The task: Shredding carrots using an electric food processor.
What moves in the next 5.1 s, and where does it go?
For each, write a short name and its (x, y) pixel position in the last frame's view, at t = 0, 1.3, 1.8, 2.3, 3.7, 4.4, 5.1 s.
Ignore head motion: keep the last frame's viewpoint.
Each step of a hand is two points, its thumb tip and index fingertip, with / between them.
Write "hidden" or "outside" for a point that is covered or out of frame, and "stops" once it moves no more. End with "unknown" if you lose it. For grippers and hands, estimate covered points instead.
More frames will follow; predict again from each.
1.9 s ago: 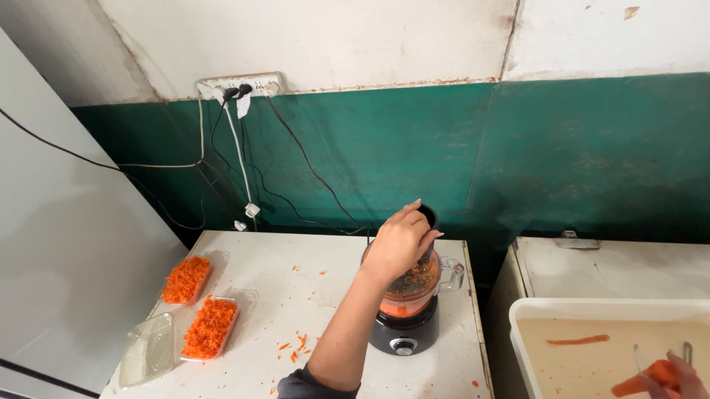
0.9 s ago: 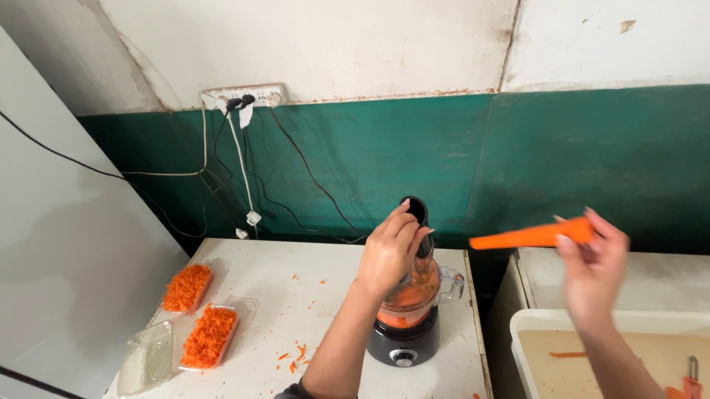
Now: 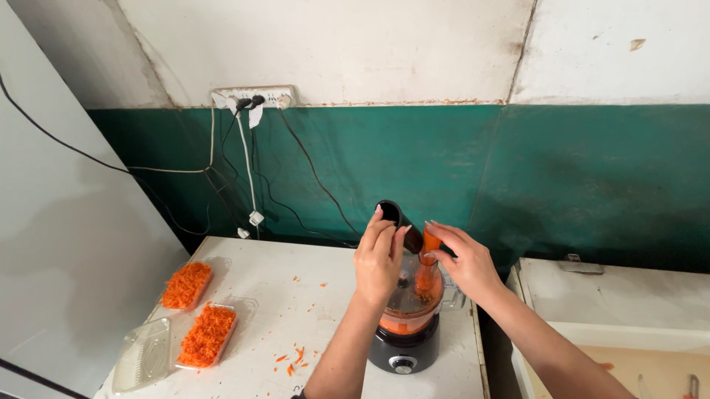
black food processor pusher: (401, 225) (396, 225) (396, 226) (401, 225) (434, 235) stops
long peeled carrot: (428, 257) (424, 271) (423, 275) (422, 278) hidden hidden hidden
left hand: (403, 228)/(395, 228) (393, 226)/(387, 228) (393, 227)/(387, 229) (401, 226)/(393, 225) (440, 247)/(428, 245) (439, 252)/(428, 250) (438, 256)/(429, 251)
right hand: (431, 252)/(429, 224) (433, 259)/(423, 244) (433, 265)/(423, 253) (429, 263)/(428, 262) unknown

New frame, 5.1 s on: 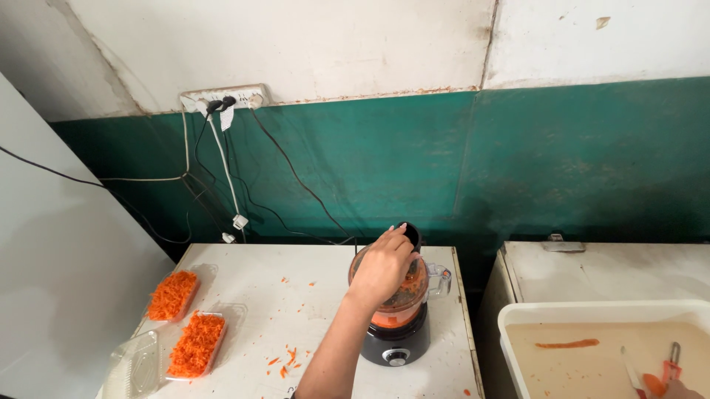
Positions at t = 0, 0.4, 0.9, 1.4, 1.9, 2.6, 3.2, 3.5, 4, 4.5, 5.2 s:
black food processor pusher: (409, 241) (405, 252) (405, 252) (405, 252) (405, 252) (405, 252) (405, 252) (406, 254) (408, 240) (406, 238) (381, 220)
peeled carrot piece: hidden hidden hidden hidden hidden hidden (665, 373) (678, 357) (675, 358) (648, 319) (413, 239)
left hand: (415, 257)/(406, 252) (429, 286)/(376, 236) (424, 277)/(398, 246) (419, 281)/(392, 249) (418, 287)/(395, 250) (418, 288)/(392, 250) (422, 290)/(383, 230) (420, 269)/(405, 257) (417, 248)/(405, 245) (415, 247)/(404, 243) (380, 213)/(369, 220)

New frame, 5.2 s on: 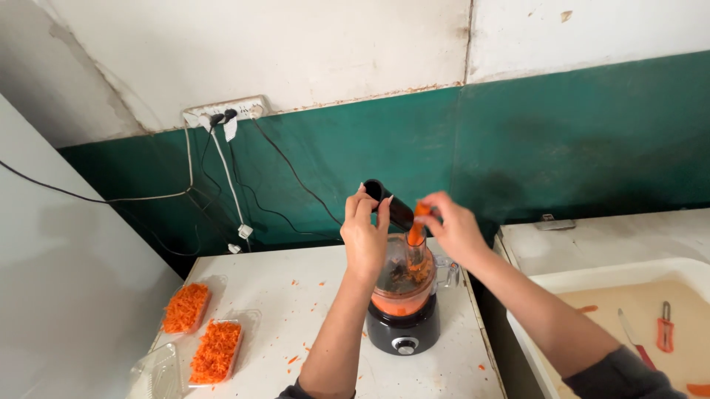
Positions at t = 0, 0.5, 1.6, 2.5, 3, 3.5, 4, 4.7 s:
black food processor pusher: (389, 203) (386, 206) (406, 210) (410, 218) (412, 216) (409, 215) (413, 215) (416, 218)
peeled carrot piece: (418, 225) (415, 253) stops
slim peeled carrot piece: hidden hidden hidden outside outside (684, 363) (700, 334) (702, 331)
left hand: (386, 199)/(377, 206) (382, 201)/(374, 209) (415, 204)/(403, 202) (416, 207)/(403, 206) (417, 205)/(404, 203) (415, 206)/(399, 204) (415, 209)/(401, 203) (416, 217)/(411, 208)
right hand: (421, 215)/(429, 198) (417, 239)/(418, 230) (534, 249)/(524, 237) (697, 390)/(695, 382) (667, 385)/(678, 383) (681, 383)/(705, 366) (677, 333)/(700, 335) (684, 328)/(702, 335)

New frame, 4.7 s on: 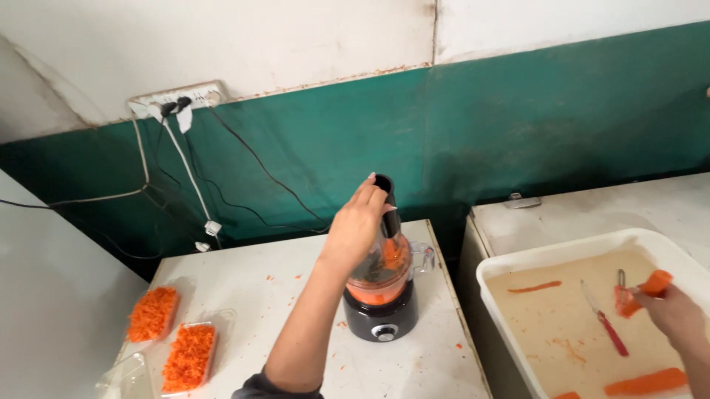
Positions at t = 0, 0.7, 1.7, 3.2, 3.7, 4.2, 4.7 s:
black food processor pusher: (386, 206) (376, 197) (363, 187) (371, 190) (375, 198) (384, 205) (385, 209)
slim peeled carrot piece: (646, 293) (485, 193) (386, 228) (385, 245) (386, 248) (386, 248) hidden
left hand: (386, 206)/(381, 196) (379, 201)/(370, 194) (367, 193)/(357, 186) (374, 194)/(366, 189) (379, 199)/(371, 193) (385, 210)/(379, 202) (382, 216)/(379, 208)
right hand: (630, 291)/(644, 295) (481, 199)/(508, 154) (387, 236)/(382, 200) (388, 241)/(386, 227) (431, 234)/(432, 215) (583, 266)/(589, 253) (624, 354)/(616, 347)

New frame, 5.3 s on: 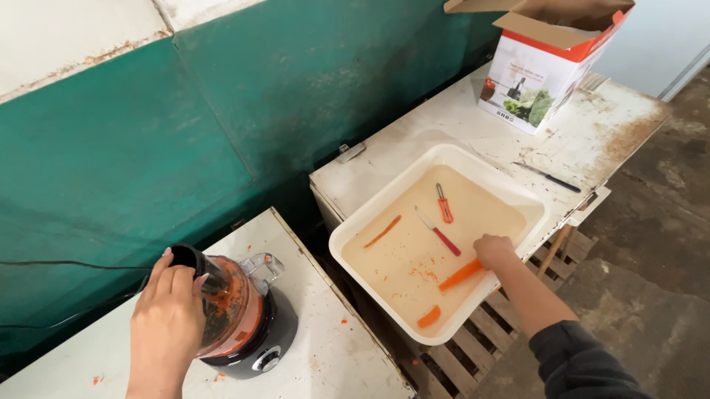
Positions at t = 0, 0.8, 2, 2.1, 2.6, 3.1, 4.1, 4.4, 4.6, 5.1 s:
black food processor pusher: (197, 270) (182, 265) (128, 288) (113, 296) (173, 269) (194, 270) (201, 271) (198, 273) (194, 276) (191, 273)
short carrot chunk: (428, 317) (423, 319) (207, 254) (188, 269) (213, 322) hidden hidden hidden hidden hidden
thick tapered peeled carrot: (464, 274) (448, 273) (448, 273) (448, 273) (448, 273) (441, 273) (439, 234) (426, 210) (422, 203) (411, 216)
left hand: (198, 278)/(188, 275) (178, 272)/(171, 266) (127, 293)/(116, 294) (113, 303)/(102, 302) (179, 269)/(165, 269) (196, 272)/(188, 270) (205, 275)/(198, 273) (206, 275)/(196, 272) (202, 277)/(193, 275) (199, 277)/(188, 279)
right hand: (487, 258)/(481, 252) (427, 315)/(423, 312) (221, 247)/(218, 221) (204, 263)/(201, 238) (336, 218)/(334, 202) (459, 266)/(450, 249) (439, 239)/(437, 222) (427, 211)/(428, 195) (423, 203)/(425, 187) (408, 210)/(409, 192)

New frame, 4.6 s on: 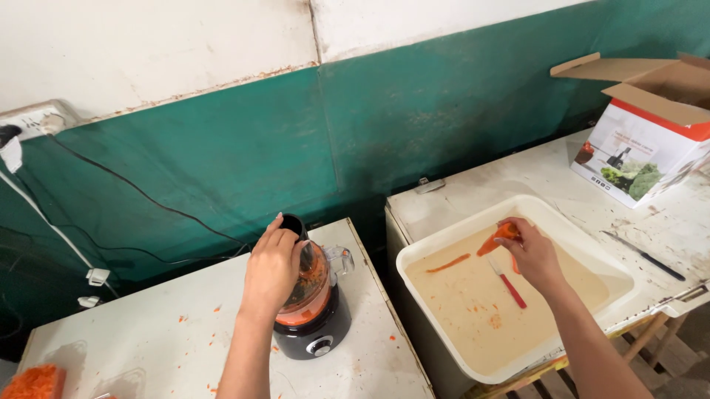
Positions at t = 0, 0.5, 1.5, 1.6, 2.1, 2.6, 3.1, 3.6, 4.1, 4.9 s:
black food processor pusher: (296, 238) (296, 236) (297, 234) (295, 233) (257, 228) (247, 237) (262, 214) (263, 220) (271, 219) (289, 223)
thick tapered peeled carrot: (498, 238) (482, 250) (481, 235) (466, 223) (304, 213) (297, 255) (299, 258) (300, 264) (301, 265) (301, 273)
left hand: (302, 241)/(296, 238) (300, 241)/(293, 239) (300, 239)/(293, 237) (299, 238)/(292, 235) (256, 232)/(246, 229) (248, 241)/(240, 238) (265, 217)/(255, 212) (262, 222)/(255, 220) (271, 221)/(264, 218) (292, 219)/(285, 216)
right hand: (499, 238)/(504, 225) (480, 243)/(485, 227) (480, 233)/(487, 216) (471, 219)/(481, 200) (313, 208)/(311, 176) (300, 254)/(289, 218) (305, 255)/(297, 212) (313, 260)/(305, 236) (316, 260)/(307, 237) (430, 249)/(430, 231)

